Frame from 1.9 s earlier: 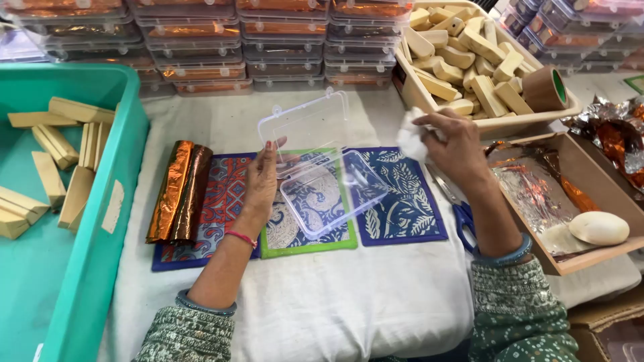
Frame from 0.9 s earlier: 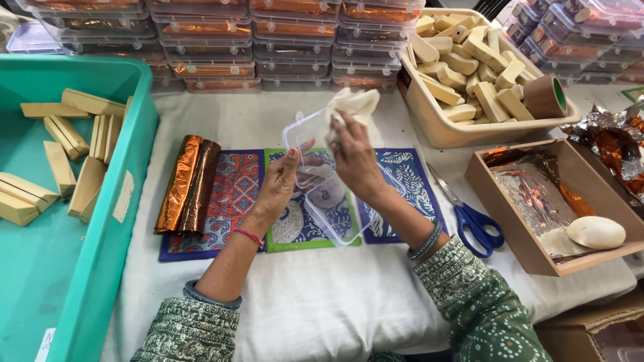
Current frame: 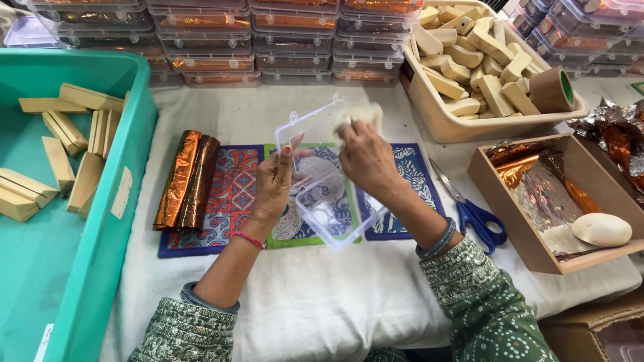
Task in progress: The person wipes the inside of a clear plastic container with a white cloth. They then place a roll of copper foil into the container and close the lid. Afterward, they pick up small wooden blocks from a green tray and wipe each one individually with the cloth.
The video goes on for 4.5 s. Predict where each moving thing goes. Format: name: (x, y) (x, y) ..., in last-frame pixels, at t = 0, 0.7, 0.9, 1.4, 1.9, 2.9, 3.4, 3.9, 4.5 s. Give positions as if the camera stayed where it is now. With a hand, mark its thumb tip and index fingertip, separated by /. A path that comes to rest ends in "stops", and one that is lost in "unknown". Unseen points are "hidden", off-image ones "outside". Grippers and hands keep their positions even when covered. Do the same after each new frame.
clear plastic hinged container: (327, 176) (310, 157) (314, 157) (312, 144) (302, 150) (310, 155) (297, 154) (299, 152) (301, 150)
white cloth: (360, 121) (357, 170) (345, 162) (316, 164) (310, 157) (307, 179) (318, 180) (305, 174) (329, 154)
left hand: (287, 148)/(302, 133) (273, 138)/(273, 118) (288, 151)/(289, 140) (266, 141)/(287, 133) (253, 135)/(271, 142) (262, 147)/(283, 147) (246, 136)/(265, 140) (252, 143)/(270, 141) (262, 146)/(276, 143)
right hand: (346, 148)/(340, 132) (359, 171)/(352, 161) (351, 162)/(343, 154) (311, 175)/(308, 150) (312, 175)/(298, 159) (296, 198)/(289, 178) (320, 194)/(312, 186) (300, 205)/(286, 196) (323, 172)/(326, 157)

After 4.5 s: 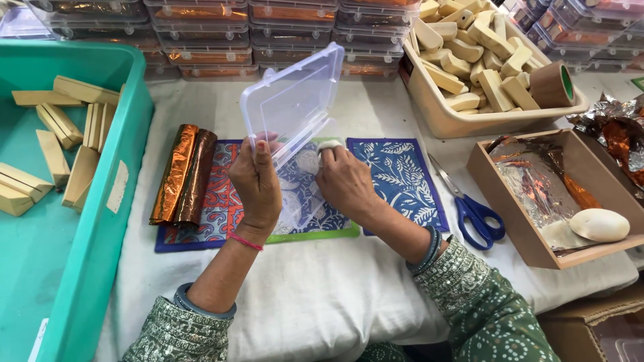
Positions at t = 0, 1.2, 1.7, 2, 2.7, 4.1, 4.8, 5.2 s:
clear plastic hinged container: (300, 146) (306, 153) (256, 123) (251, 120) (291, 131) (267, 141) (273, 125) (300, 144)
white cloth: (328, 150) (324, 164) (313, 152) (336, 136) (334, 135) (352, 134) (345, 145) (321, 150)
left hand: (261, 142)/(275, 139) (275, 140)/(291, 136) (197, 129)/(238, 127) (186, 134)/(232, 128) (228, 121)/(265, 129) (240, 125)/(237, 111) (227, 119)/(238, 100) (263, 132)/(272, 109)
right hand: (322, 168)/(325, 152) (323, 184)/(321, 177) (352, 158)/(337, 155) (331, 167)/(324, 151) (361, 123)/(343, 115) (360, 144)/(355, 140) (352, 158)/(346, 161) (321, 173)/(315, 153)

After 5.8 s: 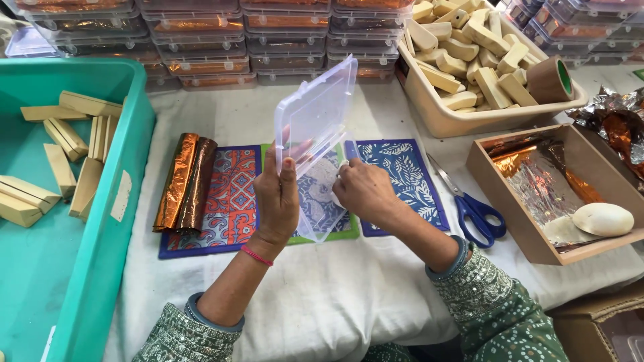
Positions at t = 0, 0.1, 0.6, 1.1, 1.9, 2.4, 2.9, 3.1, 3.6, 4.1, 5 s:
clear plastic hinged container: (317, 159) (316, 160) (315, 154) (300, 154) (306, 164) (314, 173) (295, 165) (296, 162) (296, 163) (299, 161) (305, 173)
white cloth: (342, 173) (342, 172) (300, 196) (326, 180) (450, 162) stops
dark brown foil roll: (198, 184) (198, 184) (198, 184) (198, 184) (198, 184) (198, 184) (198, 184) (198, 184) (201, 191) (215, 187) (315, 167)
left hand: (290, 158)/(285, 128) (283, 154)/(283, 126) (272, 153)/(275, 122) (249, 143)/(255, 117) (259, 135)/(244, 121) (304, 194)/(279, 168) (298, 196)/(278, 168) (291, 190)/(265, 159) (293, 191)/(266, 160) (292, 191)/(278, 163) (304, 198)/(254, 155)
right hand: (336, 180)/(346, 179) (337, 174)/(343, 171) (303, 217)/(285, 189) (343, 187)/(340, 199) (356, 167)/(358, 170) (354, 158)/(361, 152) (215, 193)/(197, 189) (205, 199)/(180, 200) (208, 205)/(190, 202) (244, 173)/(217, 156) (302, 172)/(294, 161)

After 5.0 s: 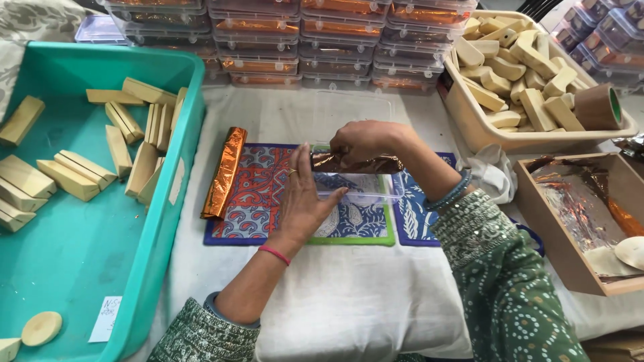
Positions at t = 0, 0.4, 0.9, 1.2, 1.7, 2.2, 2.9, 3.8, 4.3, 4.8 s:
clear plastic hinged container: (350, 166) (356, 167) (353, 164) (353, 163) (354, 163) (354, 162) (354, 162) (355, 161) (338, 157) (339, 156)
dark brown foil roll: (354, 163) (358, 167) (353, 161) (350, 162) (353, 161) (352, 160) (354, 160) (355, 158) (341, 163) (341, 163)
left hand: (346, 190)/(303, 143) (327, 169)/(321, 154) (330, 165)/(319, 160) (328, 158)/(319, 146) (325, 167)/(326, 157) (331, 171)/(322, 167) (342, 175)/(327, 164) (344, 176)/(327, 161) (315, 169)/(306, 152) (320, 168)/(298, 138)
right hand: (344, 165)/(336, 154) (345, 171)/(332, 162) (374, 154)/(369, 142) (377, 164)/(374, 154) (381, 162)/(380, 151) (391, 166)/(389, 161) (390, 171)/(384, 165) (387, 170)/(383, 164) (258, 163)/(232, 153) (235, 167)/(215, 171)

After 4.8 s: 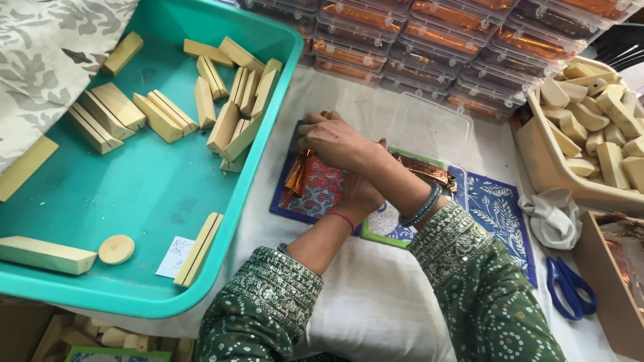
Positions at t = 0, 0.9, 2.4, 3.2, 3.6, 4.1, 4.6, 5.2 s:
clear plastic hinged container: (418, 166) (424, 182) (432, 183) (431, 182) (432, 179) (436, 181) (434, 179) (431, 178)
dark brown foil roll: (420, 168) (420, 168) (420, 168) (420, 168) (420, 168) (420, 168) (420, 168) (433, 172)
bright copper foil roll: (302, 161) (445, 177) (425, 201) (422, 198) (423, 196) (427, 195) (433, 194) (433, 194)
left hand: (395, 174)/(380, 139) (377, 153)/(376, 137) (386, 181)/(386, 185) (397, 185)/(386, 186) (403, 183)/(391, 181) (417, 210)/(391, 191) (392, 165)/(393, 151) (398, 184)/(397, 157)
right hand: (319, 151)/(297, 151) (449, 180)/(441, 169) (421, 199)/(410, 187) (466, 217)/(458, 209) (471, 213)/(466, 208) (451, 220)/(457, 220) (478, 193)/(478, 181) (469, 185)/(467, 176)

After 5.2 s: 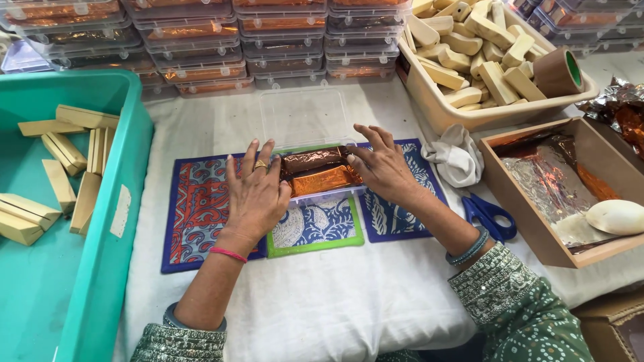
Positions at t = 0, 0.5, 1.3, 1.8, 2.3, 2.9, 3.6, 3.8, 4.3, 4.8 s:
white cloth: (454, 157) (454, 157) (454, 157) (454, 157) (454, 157) (454, 157) (454, 157) (454, 157) (454, 157) (440, 143)
left hand: (283, 186)/(275, 159) (285, 187)/(276, 162) (271, 169)/(260, 145) (266, 171)/(255, 146) (284, 172)/(279, 155) (305, 209)/(281, 156) (302, 215)/(280, 158) (302, 214)/(281, 157) (300, 192)/(278, 151) (302, 215)/(257, 141)
right hand: (351, 159)/(351, 150) (348, 167)/(349, 165) (360, 139)/(358, 130) (378, 107)/(354, 114) (345, 154)/(341, 151) (369, 171)/(372, 153) (361, 208)/(342, 168) (351, 205)/(342, 177) (424, 159)/(424, 141) (462, 154)/(446, 143)

